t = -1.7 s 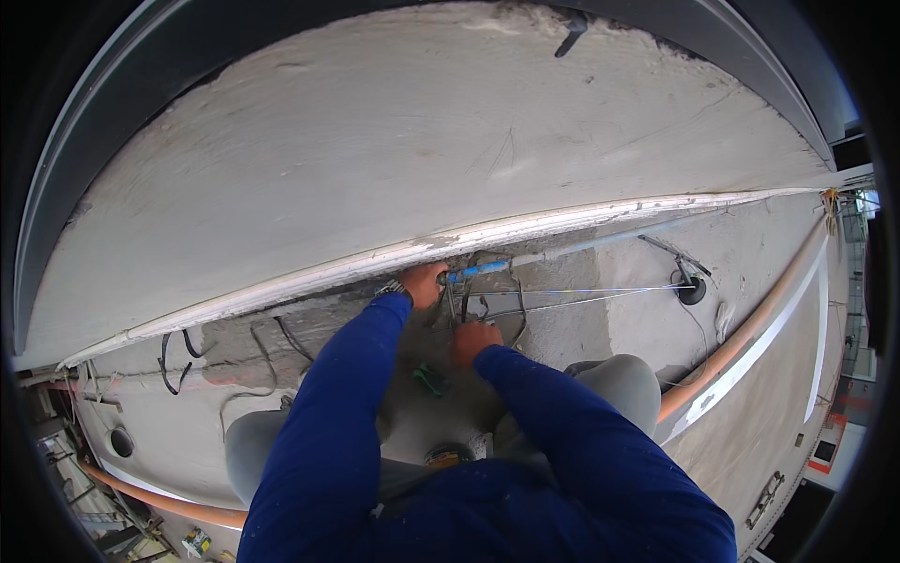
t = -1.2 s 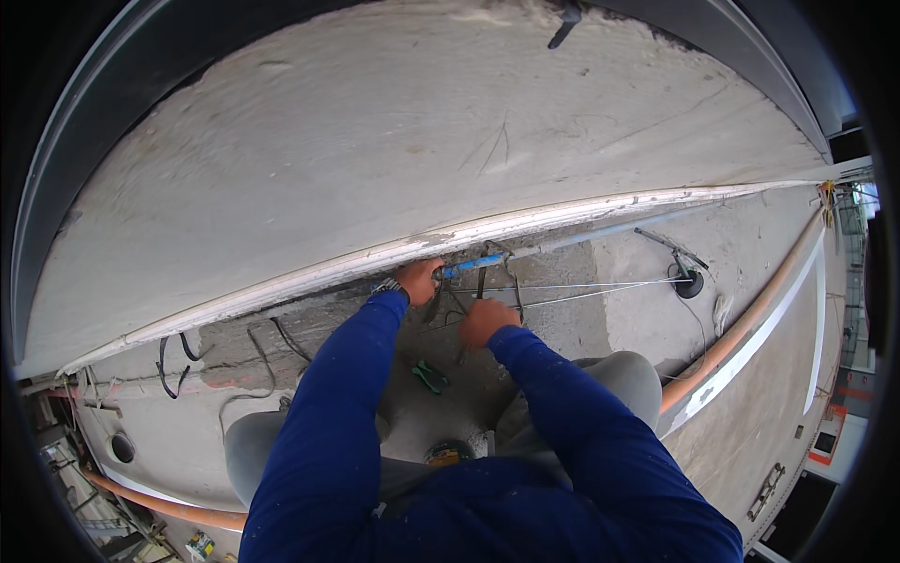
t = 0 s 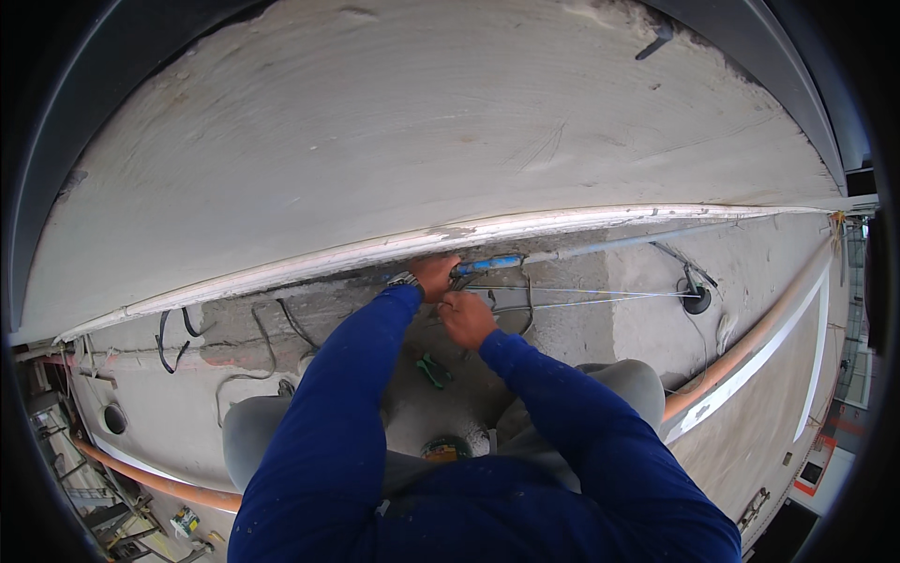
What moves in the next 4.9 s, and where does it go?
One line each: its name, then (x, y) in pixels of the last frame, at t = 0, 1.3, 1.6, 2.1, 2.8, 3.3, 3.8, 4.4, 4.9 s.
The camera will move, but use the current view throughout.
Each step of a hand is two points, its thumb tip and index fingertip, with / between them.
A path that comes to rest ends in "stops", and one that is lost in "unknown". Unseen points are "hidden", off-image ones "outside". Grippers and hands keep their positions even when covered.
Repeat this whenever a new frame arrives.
dark rubber strip: (456, 286) (455, 263) (453, 257) (453, 257) (471, 256) (469, 277) (458, 280) stops
right hand: (439, 308)/(446, 313) (459, 260)/(449, 259) (455, 259)/(446, 256) (456, 257)/(445, 251) (483, 255)/(483, 249) (471, 289)/(468, 279) (450, 291)/(446, 284) (458, 291)/(460, 294) (468, 295)/(472, 292)

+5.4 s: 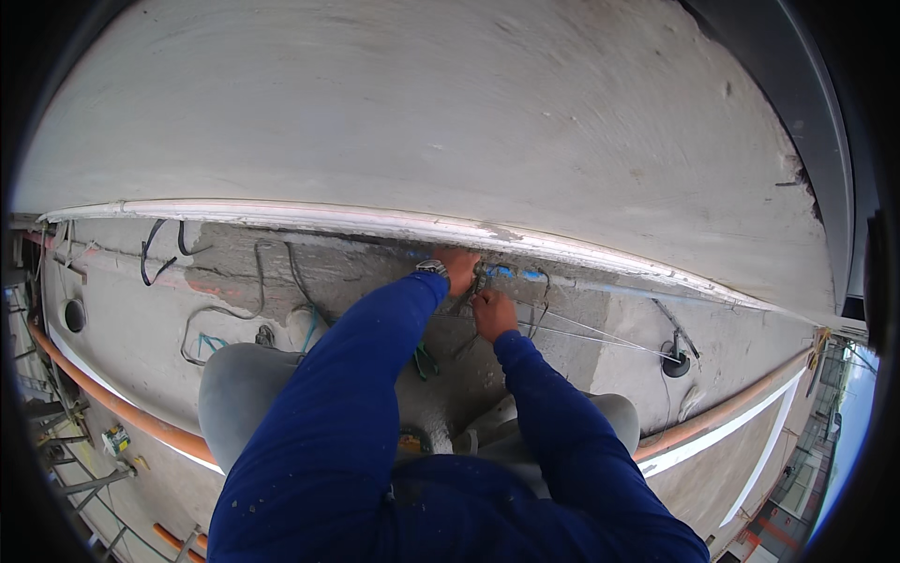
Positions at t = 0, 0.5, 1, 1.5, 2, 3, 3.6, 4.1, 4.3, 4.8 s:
left hand: (467, 276)/(471, 259) (467, 278)/(473, 259) (468, 274)/(472, 257) (467, 274)/(472, 256) (468, 275)/(474, 257) (474, 276)/(489, 260) (473, 275)/(487, 260) (472, 275)/(485, 261) (470, 277)/(482, 261) (469, 275)/(478, 260)
right hand: (476, 298)/(480, 300) (480, 287)/(485, 297) (470, 294)/(477, 294) (478, 295)/(477, 298) (463, 325)/(464, 319) (491, 280)/(495, 278) (466, 310)/(472, 312) (484, 320)/(486, 322) (472, 322)/(473, 322) (475, 308)/(473, 312)

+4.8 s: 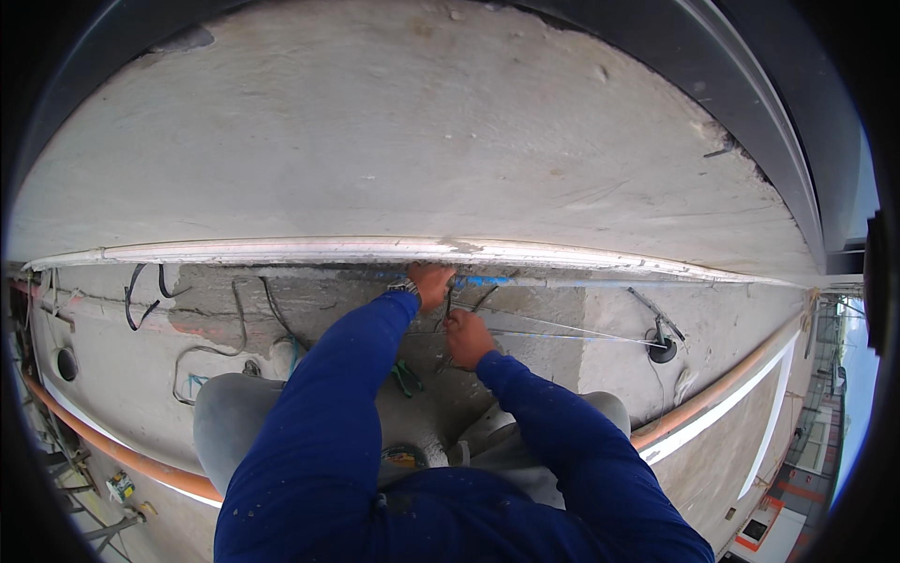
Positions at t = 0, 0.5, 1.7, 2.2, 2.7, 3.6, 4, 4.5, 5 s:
dark rubber strip: (450, 297) (458, 297) (449, 290) (452, 289) (450, 290) (457, 294) (471, 298) (489, 314) (490, 321)
left hand: (443, 290)/(449, 274) (444, 287)/(449, 271) (445, 291)/(447, 273) (444, 291)/(451, 270) (444, 292)/(449, 273) (415, 291)/(419, 259) (388, 300)/(386, 272) (354, 293)/(351, 252) (373, 306)/(372, 265)
right hand: (449, 321)/(449, 326) (460, 316)/(459, 323) (429, 307)/(437, 319) (430, 307)/(442, 322) (434, 307)/(445, 321) (464, 275)/(472, 298) (473, 274)/(481, 287) (484, 284)/(492, 300) (481, 289)/(489, 303)

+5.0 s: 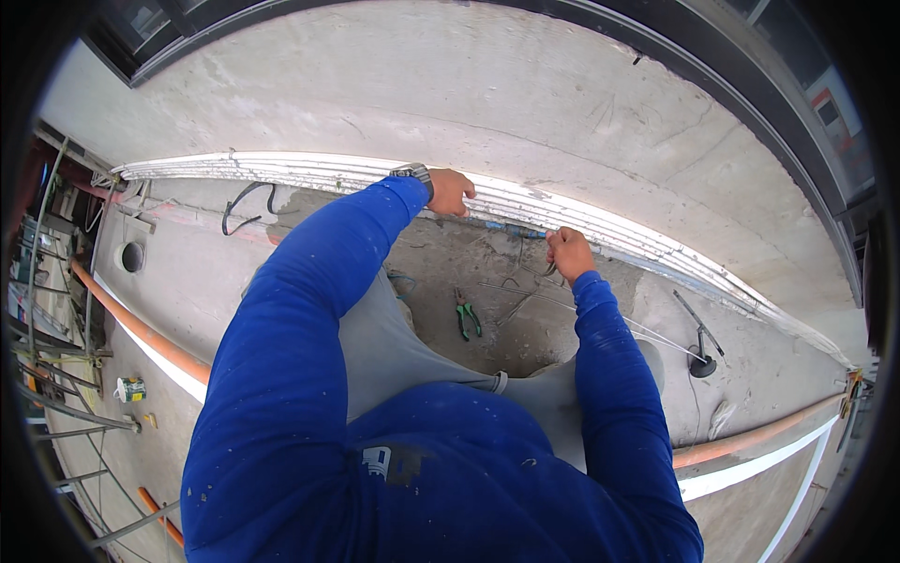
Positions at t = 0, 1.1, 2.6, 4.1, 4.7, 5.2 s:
dark rubber strip: (550, 263) (547, 262) (523, 250) stops
left hand: (466, 217)/(469, 195) (472, 222)/(476, 201) (520, 239)/(526, 242) (508, 226)/(513, 227) (518, 229)/(522, 231) (521, 231)/(525, 235)
right hand: (547, 233)/(551, 248) (544, 232)/(549, 247) (535, 256)/(536, 258) (523, 249)/(531, 240) (525, 253)/(533, 240) (529, 259)/(528, 242)

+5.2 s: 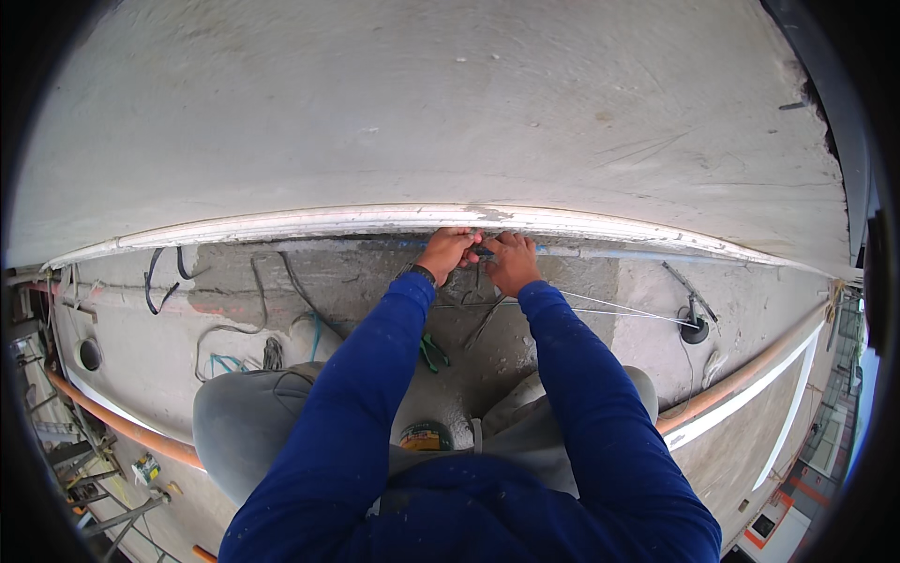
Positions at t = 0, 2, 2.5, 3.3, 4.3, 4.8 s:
dark rubber strip: (480, 251) (475, 274) (445, 266) (443, 270) (476, 255) (474, 258)
left hand: (474, 236)/(479, 240) (479, 290)/(474, 290) (443, 293)/(436, 295) (446, 304)/(440, 303) (459, 232)/(460, 252) (457, 238)/(458, 259)

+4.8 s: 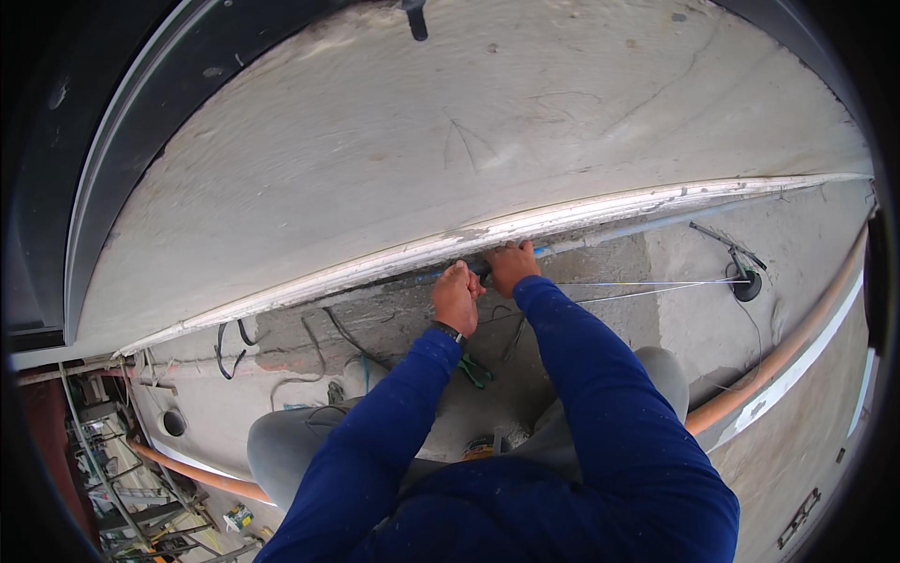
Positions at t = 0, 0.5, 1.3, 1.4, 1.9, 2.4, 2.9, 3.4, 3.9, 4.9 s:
dark rubber strip: (481, 276) (484, 272) (481, 268) (481, 267) (482, 269) (482, 268) (483, 271) (478, 272) (469, 271) (434, 273)
left hand: (461, 261)/(465, 281) (460, 252)/(467, 271) (464, 257)/(473, 268) (463, 257)/(472, 266) (462, 258)/(471, 271) (462, 259)/(470, 274) (461, 256)/(468, 273) (464, 255)/(471, 264) (451, 258)/(455, 272) (465, 293)/(470, 273)
right hand: (498, 276)/(494, 262) (491, 276)/(493, 260) (488, 279)/(492, 258) (489, 280)/(493, 258) (491, 272)/(492, 261) (491, 271)/(492, 260) (492, 272)/(492, 260) (484, 279)/(490, 257) (481, 272)/(493, 261) (474, 270)/(484, 262)

